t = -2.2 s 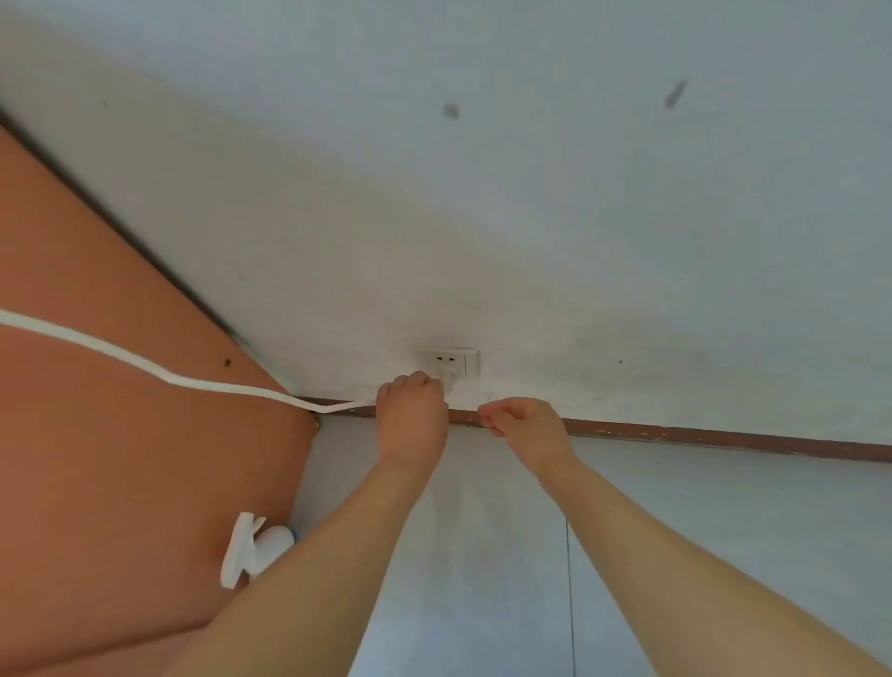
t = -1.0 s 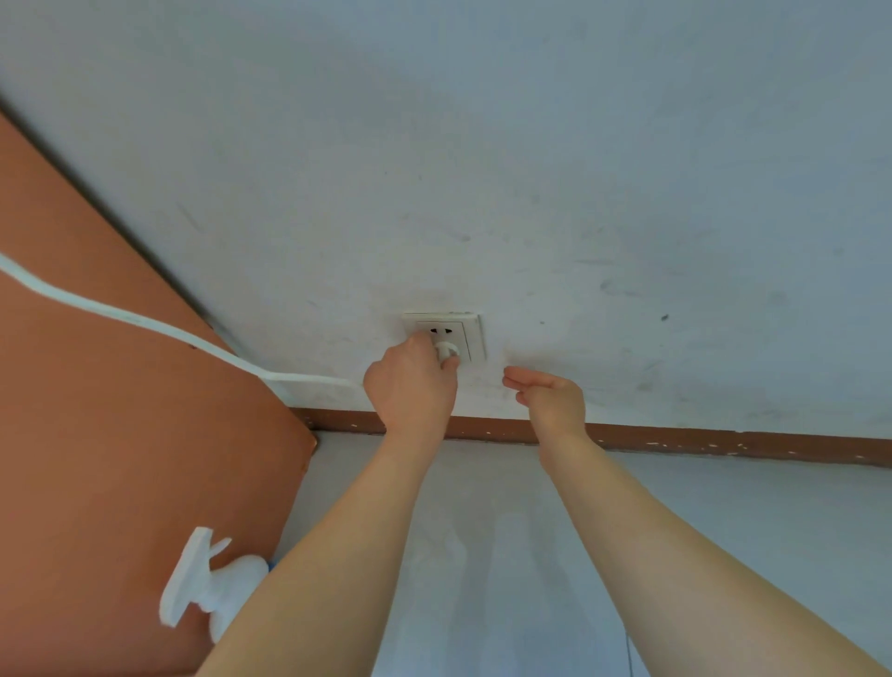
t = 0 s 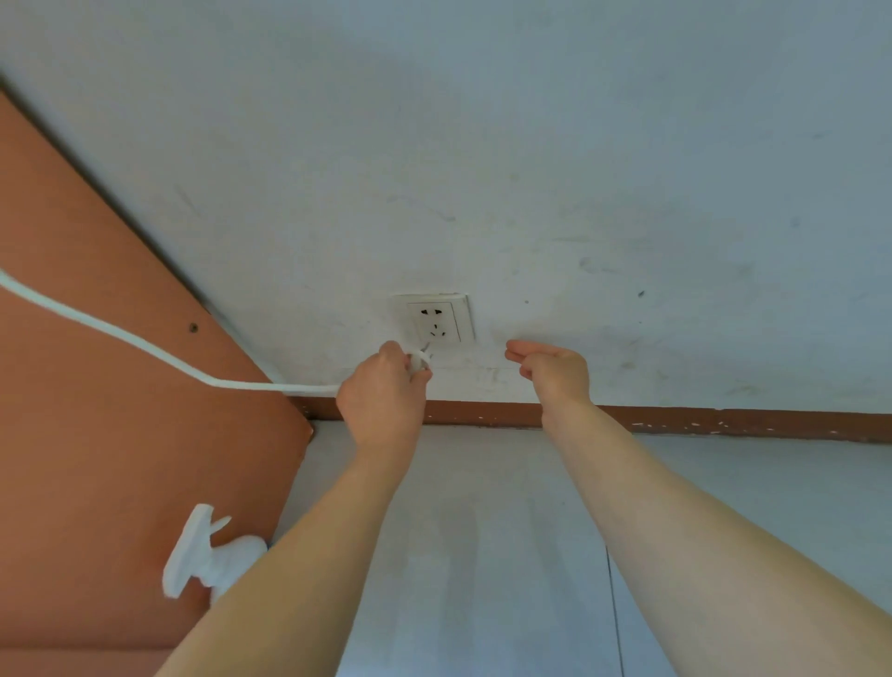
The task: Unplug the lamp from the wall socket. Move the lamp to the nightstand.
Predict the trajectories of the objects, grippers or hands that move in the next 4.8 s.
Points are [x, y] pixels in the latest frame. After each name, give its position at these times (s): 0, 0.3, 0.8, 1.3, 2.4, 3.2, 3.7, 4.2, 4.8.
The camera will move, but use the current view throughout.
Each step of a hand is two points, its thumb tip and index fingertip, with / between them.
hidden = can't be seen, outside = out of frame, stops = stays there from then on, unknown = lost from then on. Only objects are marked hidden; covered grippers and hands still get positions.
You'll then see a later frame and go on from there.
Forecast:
white lamp plug with cord: [417, 363] [400, 343] [368, 305] hidden hidden hidden hidden hidden hidden
left hand: [421, 368]/[401, 374] [402, 348]/[387, 351] [381, 323]/[351, 317] unknown
right hand: [527, 372]/[505, 345] [498, 359]/[474, 337] [483, 334]/[451, 293] outside unknown

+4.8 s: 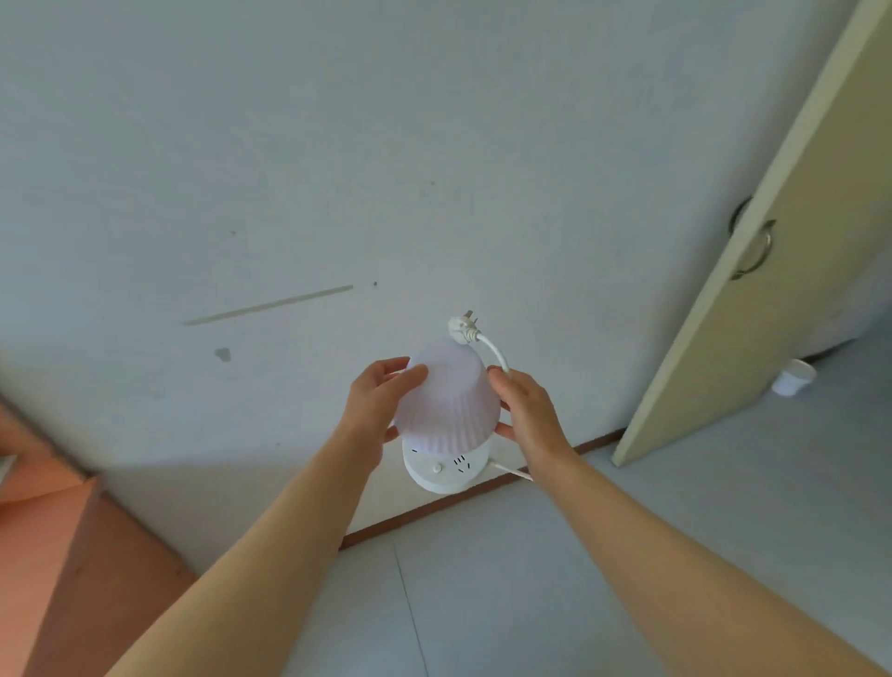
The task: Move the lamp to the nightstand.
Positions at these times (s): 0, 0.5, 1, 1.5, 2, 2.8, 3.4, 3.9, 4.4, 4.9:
table lamp with pleated lilac shade and white base: [447, 416] [737, 438] outside outside outside outside outside outside outside outside
white lamp plug with cord: [464, 328] [859, 365] outside outside outside outside outside outside outside outside
left hand: [423, 368]/[412, 360] [762, 372]/[743, 365] outside outside outside outside outside outside outside outside
right hand: [488, 368]/[491, 392] [859, 417]/[829, 440] outside outside outside outside outside outside outside outside

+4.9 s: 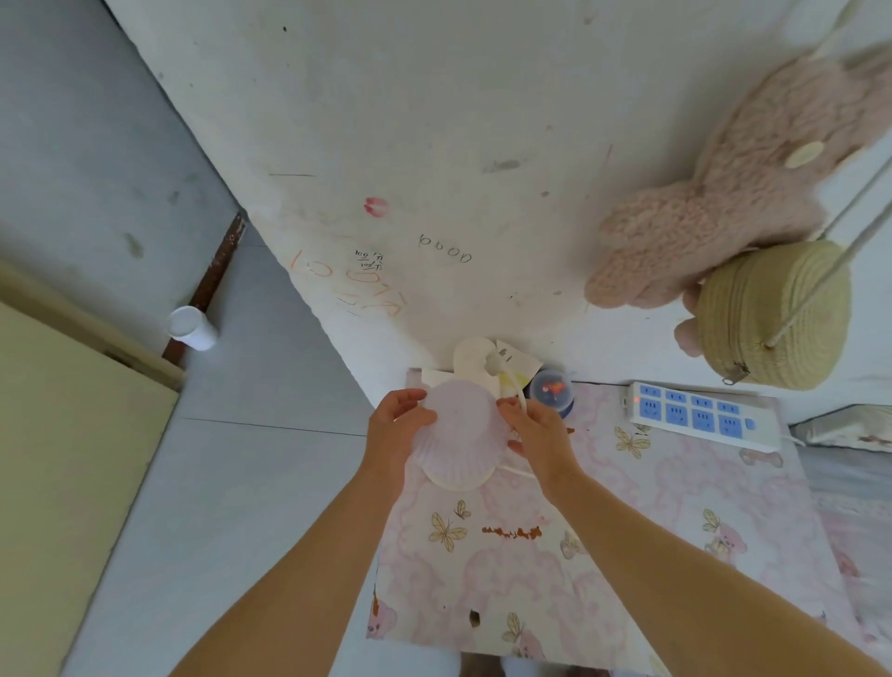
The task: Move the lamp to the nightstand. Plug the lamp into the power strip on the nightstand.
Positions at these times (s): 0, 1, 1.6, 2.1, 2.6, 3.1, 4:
white lamp plug with cord: [495, 364] [588, 434] [645, 463] [711, 462] [743, 450] [727, 429] [719, 427]
left hand: [432, 417]/[429, 396] [594, 444]/[603, 452] [667, 481]/[660, 467] [753, 481]/[728, 467] [769, 465]/[767, 453] [746, 427]/[741, 431] [740, 422]/[742, 429]
right hand: [501, 402]/[498, 420] [635, 500]/[628, 536] [755, 582]/[743, 571] [846, 557]/[844, 552] [845, 492]/[831, 474] [762, 447]/[764, 404] [761, 443]/[754, 402]

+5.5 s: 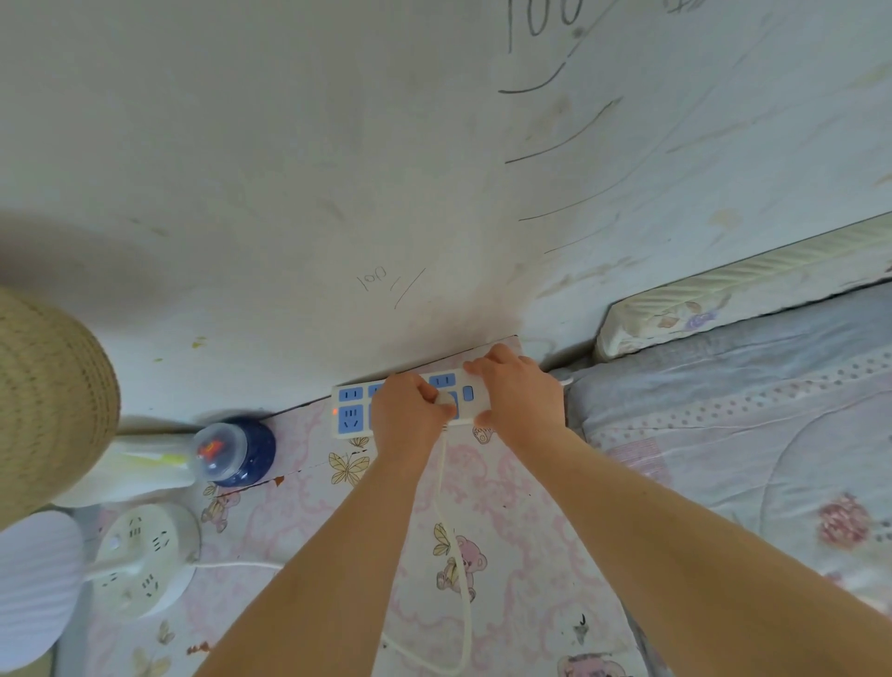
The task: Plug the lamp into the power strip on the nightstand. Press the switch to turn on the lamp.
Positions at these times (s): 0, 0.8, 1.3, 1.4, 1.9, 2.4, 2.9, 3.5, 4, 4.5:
left hand: [453, 407]/[442, 402] [449, 405]/[438, 402] [437, 416]/[444, 415] [412, 431]/[430, 417] [298, 578]/[320, 558] outside/[222, 657] [172, 673]/[134, 630] [156, 665]/[106, 612] [154, 655]/[109, 606] [170, 655]/[110, 608]
right hand: [478, 416]/[467, 361] [479, 417]/[468, 360] [497, 434]/[472, 379] [492, 444]/[462, 393] [409, 528]/[373, 497] [303, 634]/[274, 607] [253, 627]/[233, 578] [257, 627]/[233, 573] [257, 637]/[232, 574] [260, 643]/[235, 573]

